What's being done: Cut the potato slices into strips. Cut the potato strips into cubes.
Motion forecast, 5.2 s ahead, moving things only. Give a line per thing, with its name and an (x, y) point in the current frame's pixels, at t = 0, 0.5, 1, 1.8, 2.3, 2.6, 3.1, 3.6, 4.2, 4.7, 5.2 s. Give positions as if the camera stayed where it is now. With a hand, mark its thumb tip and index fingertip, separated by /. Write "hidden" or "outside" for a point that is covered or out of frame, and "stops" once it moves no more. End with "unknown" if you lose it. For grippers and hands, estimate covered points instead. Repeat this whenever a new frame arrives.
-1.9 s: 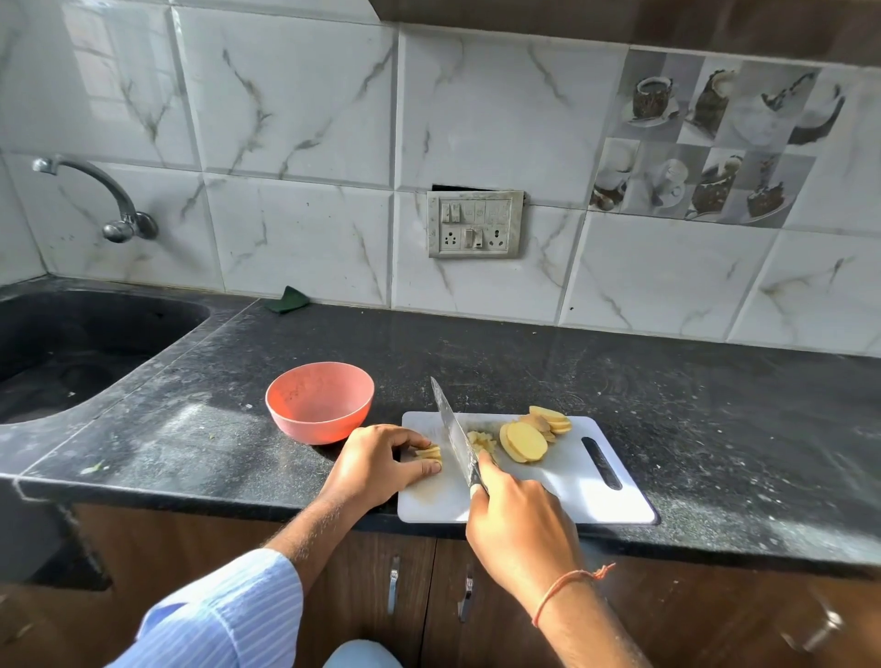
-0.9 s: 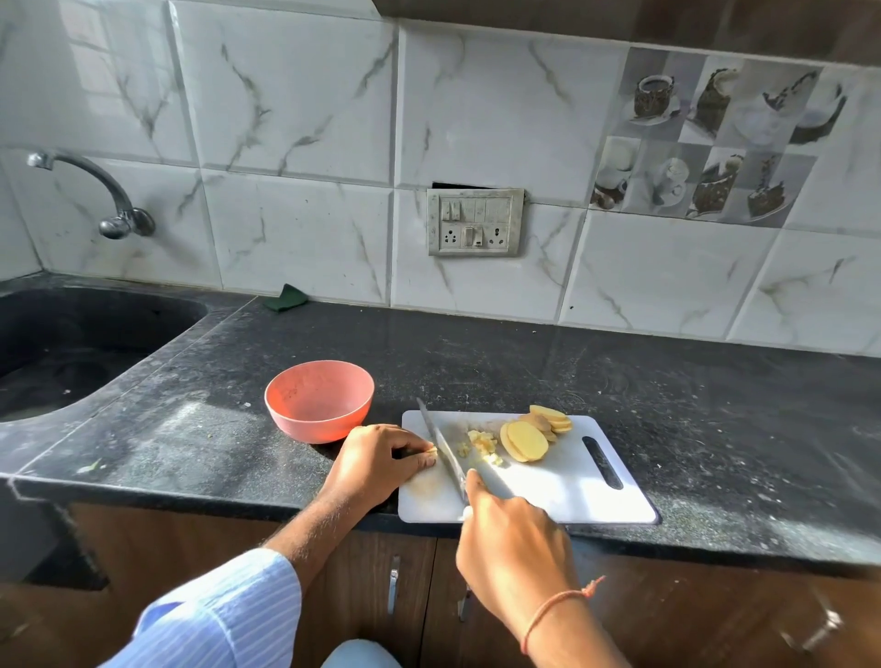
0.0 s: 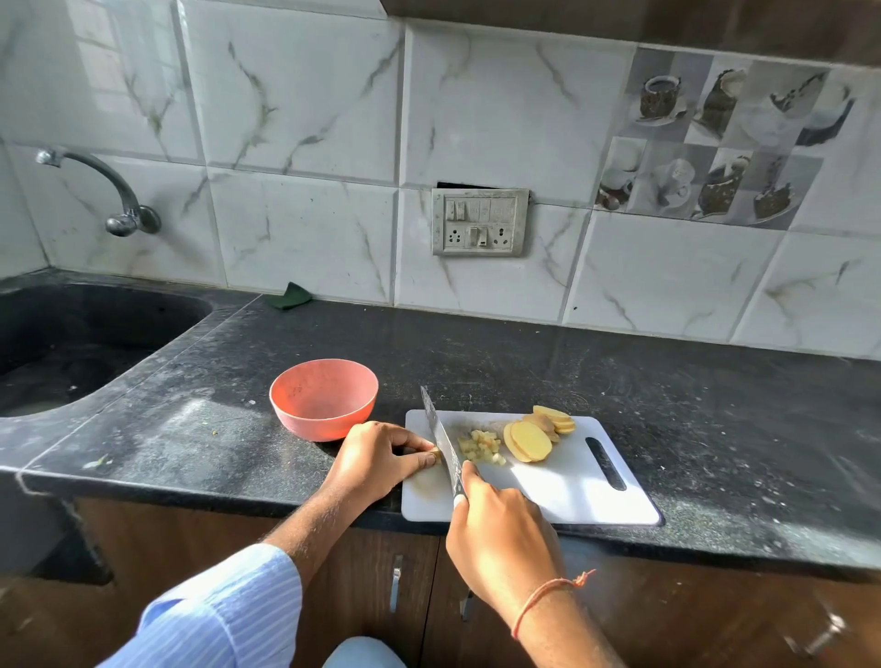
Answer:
kitchen knife: (446, 446) (452, 452) (453, 441) (446, 455) (447, 443) (438, 452) (441, 461) (534, 431) (562, 420) (573, 415) (573, 414)
left hand: (437, 459)/(432, 454) (436, 458)/(432, 449) (436, 459)/(427, 451) (431, 459)/(428, 453) (431, 459)/(428, 453) (429, 459)/(425, 455) (427, 458)/(424, 454) (426, 458)/(425, 450) (474, 400)/(477, 406) (532, 456)/(519, 412) (544, 439)/(523, 420)
right hand: (464, 488)/(465, 449) (491, 503)/(482, 452) (476, 478)/(476, 435) (480, 500)/(474, 455) (470, 479)/(473, 437) (463, 490)/(464, 446) (477, 503)/(461, 466) (565, 457)/(550, 441) (593, 446)/(577, 425) (600, 442)/(583, 423) (602, 442)/(586, 422)

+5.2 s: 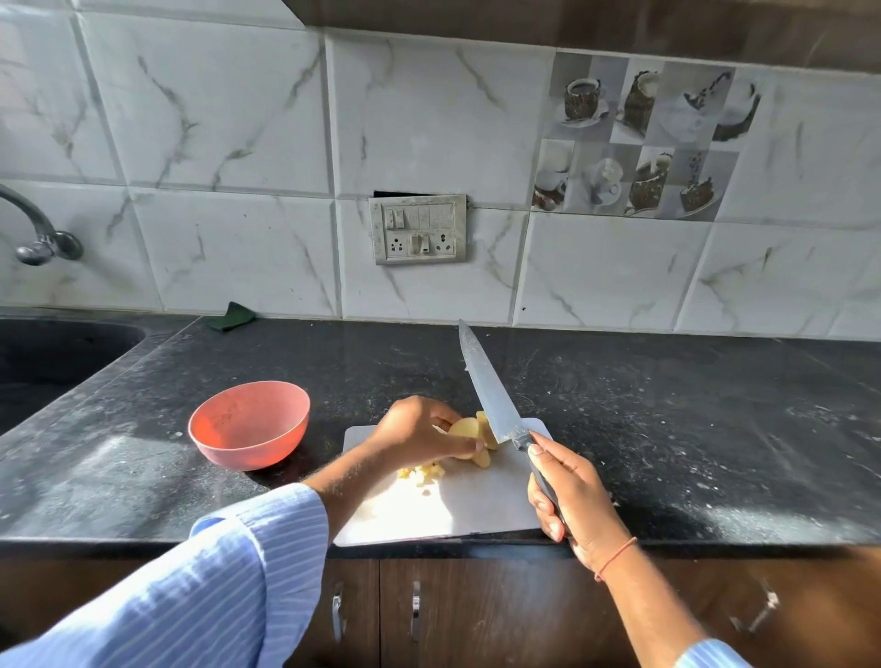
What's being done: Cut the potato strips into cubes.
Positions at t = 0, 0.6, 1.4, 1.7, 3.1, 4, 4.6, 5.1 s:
kitchen knife: (504, 419) (505, 419) (420, 466) (419, 470) (404, 470) (395, 470) stops
round potato slice: (465, 432) (469, 408) (364, 480) (370, 478) (360, 462) (374, 472) stops
left hand: (480, 446)/(461, 428) (488, 423)/(467, 411) (371, 505)/(364, 455) (378, 500)/(367, 459) (376, 477)/(361, 438) (384, 491)/(372, 450) stops
right hand: (533, 445)/(516, 426) (533, 444)/(518, 426) (444, 483)/(436, 486) (444, 493)/(444, 489) (427, 492)/(425, 481) (417, 492)/(417, 464) (414, 493)/(413, 459) (421, 505)/(415, 464)

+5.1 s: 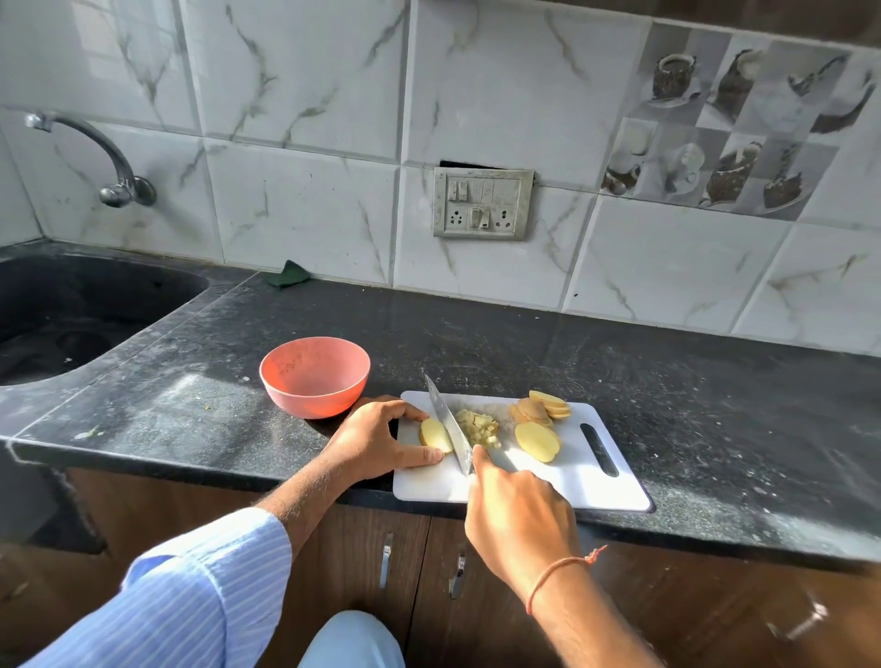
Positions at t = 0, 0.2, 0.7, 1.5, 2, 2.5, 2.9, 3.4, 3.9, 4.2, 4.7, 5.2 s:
kitchen knife: (456, 437) (457, 432) (449, 424) (447, 429) (448, 434) (443, 426) (444, 433) (442, 428) (439, 434) (444, 428) (427, 417) (443, 430)
right hand: (485, 471)/(478, 431) (481, 457)/(476, 428) (471, 448)/(467, 446) (469, 456)/(466, 429) (477, 474)/(471, 429) (464, 454)/(461, 431) (476, 478)/(465, 431) (463, 456)/(461, 424) (472, 482)/(461, 433) (469, 458)/(467, 420) (456, 458)/(450, 415) (469, 464)/(465, 428)

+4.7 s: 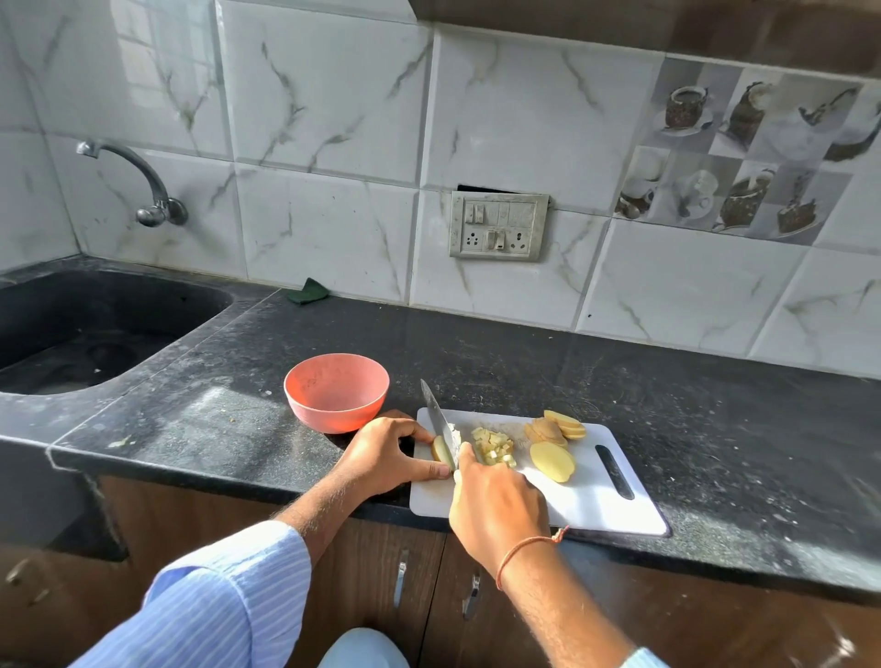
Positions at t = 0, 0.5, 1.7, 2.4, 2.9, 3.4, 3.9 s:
kitchen knife: (445, 434) (460, 447) (454, 443) (445, 449) (467, 425) (483, 417) (482, 414)
left hand: (451, 471)/(432, 444) (449, 471)/(431, 443) (445, 467)/(430, 448) (445, 465)/(430, 450) (445, 463)/(431, 448) (433, 371)/(469, 392) (448, 364)/(476, 388)
right hand: (473, 475)/(467, 433) (486, 482)/(482, 446) (479, 476)/(476, 437) (474, 496)/(464, 447) (490, 446)/(480, 456) (516, 441)/(507, 482) (516, 439)/(505, 473)

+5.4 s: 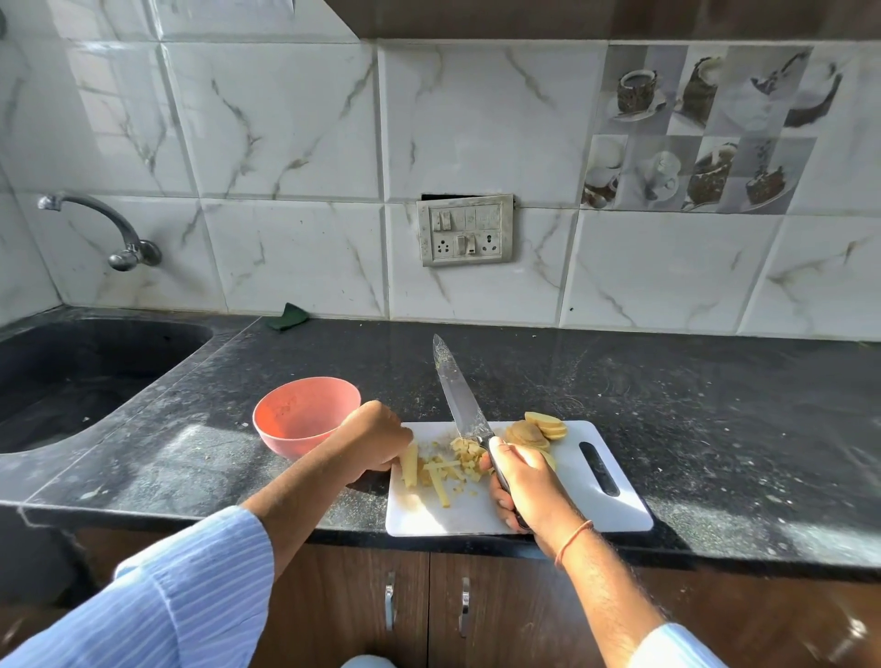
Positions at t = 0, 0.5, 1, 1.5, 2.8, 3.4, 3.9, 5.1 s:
left hand: (402, 432)/(399, 444) (394, 447)/(391, 446) (419, 449)/(444, 448) (423, 452)/(445, 451) (417, 429)/(417, 429) (436, 466)/(443, 458) (450, 479)/(454, 467) (448, 485)/(447, 464)

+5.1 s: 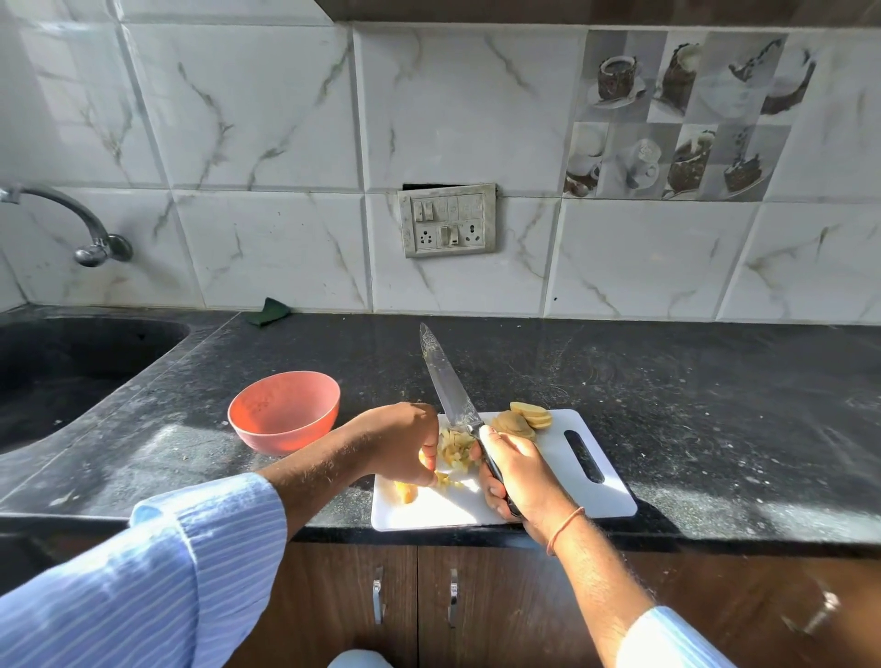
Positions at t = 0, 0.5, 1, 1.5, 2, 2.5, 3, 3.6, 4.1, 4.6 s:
left hand: (433, 478)/(433, 457) (432, 474)/(432, 455) (415, 430)/(417, 425) (414, 471)/(409, 455) (436, 477)/(433, 464) (411, 474)/(410, 461) (443, 466)/(445, 449) (427, 471)/(439, 454) (415, 477)/(420, 465) (427, 471)/(416, 439)

